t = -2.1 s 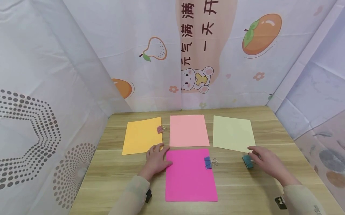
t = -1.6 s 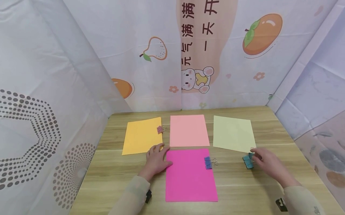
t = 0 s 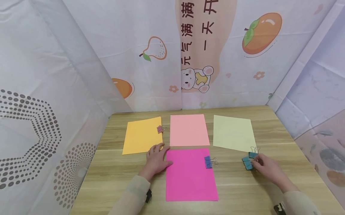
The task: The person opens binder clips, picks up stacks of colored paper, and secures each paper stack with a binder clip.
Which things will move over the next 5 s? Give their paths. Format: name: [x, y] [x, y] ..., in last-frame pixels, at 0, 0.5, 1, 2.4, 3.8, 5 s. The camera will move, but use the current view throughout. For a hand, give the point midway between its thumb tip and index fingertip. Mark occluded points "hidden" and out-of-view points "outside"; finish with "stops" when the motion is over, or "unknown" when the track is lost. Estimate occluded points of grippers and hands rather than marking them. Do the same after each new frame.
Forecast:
teal binder clip: [247, 163] [245, 163] [244, 163] [241, 162] stops
right hand: [254, 163] [251, 165] [250, 165] [248, 165] stops

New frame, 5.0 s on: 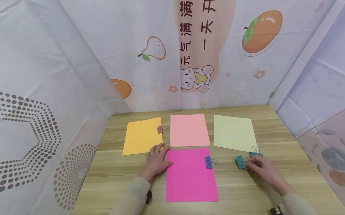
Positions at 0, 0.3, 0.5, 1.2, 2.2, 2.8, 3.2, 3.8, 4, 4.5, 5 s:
right hand: [248, 166] [247, 166] [247, 166] [246, 169] [242, 171] [240, 172] [239, 173] [239, 173] [239, 173] [242, 171] [247, 171]

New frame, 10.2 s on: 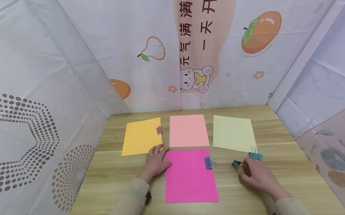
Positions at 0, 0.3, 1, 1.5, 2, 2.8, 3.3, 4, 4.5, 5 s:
teal binder clip: [236, 164] [236, 165] [236, 164] [237, 165] [236, 164] [232, 162] [231, 161] stops
left hand: [169, 157] [169, 157] [169, 157] [169, 157] [169, 157] [169, 157] [169, 153] [178, 142] [177, 135] [177, 137]
right hand: [242, 172] [241, 173] [240, 174] [240, 174] [240, 174] [238, 171] [237, 169] stops

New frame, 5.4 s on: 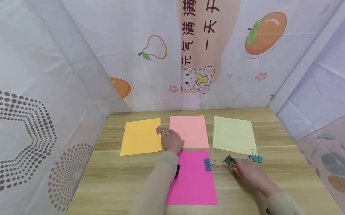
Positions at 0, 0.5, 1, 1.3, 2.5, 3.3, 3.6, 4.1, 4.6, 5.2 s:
teal binder clip: [229, 161] [230, 160] [231, 162] [231, 162] [230, 161] [231, 158] [231, 157] [229, 154] [227, 150] [225, 146]
salmon pink paper stack: [189, 132] [191, 132] [192, 132] [193, 133] [188, 133] [182, 124] [185, 126] [188, 130] [191, 132] [193, 135]
left hand: [175, 137] [176, 140] [176, 141] [175, 142] [171, 139] [165, 134] [166, 134] [168, 137] [170, 139] [172, 141]
right hand: [234, 170] [235, 170] [236, 171] [236, 171] [236, 170] [237, 167] [237, 166] [235, 162] [233, 158] [232, 154]

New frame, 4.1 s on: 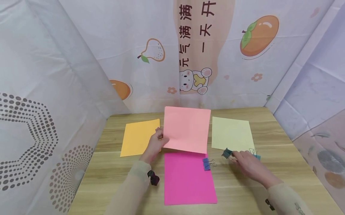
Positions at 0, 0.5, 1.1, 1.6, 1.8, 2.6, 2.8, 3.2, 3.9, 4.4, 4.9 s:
teal binder clip: [227, 153] [225, 149] [222, 146] [221, 144] [221, 144] [220, 146] [219, 146] [218, 146] stops
salmon pink paper stack: [187, 130] [189, 132] [191, 135] [193, 138] [194, 139] [195, 141] stops
left hand: [167, 137] [169, 140] [172, 142] [173, 143] [173, 144] [174, 145] stops
right hand: [233, 161] [231, 156] [229, 153] [228, 152] [227, 151] [226, 153] [226, 153] [224, 153] [221, 155] [220, 153] [222, 148]

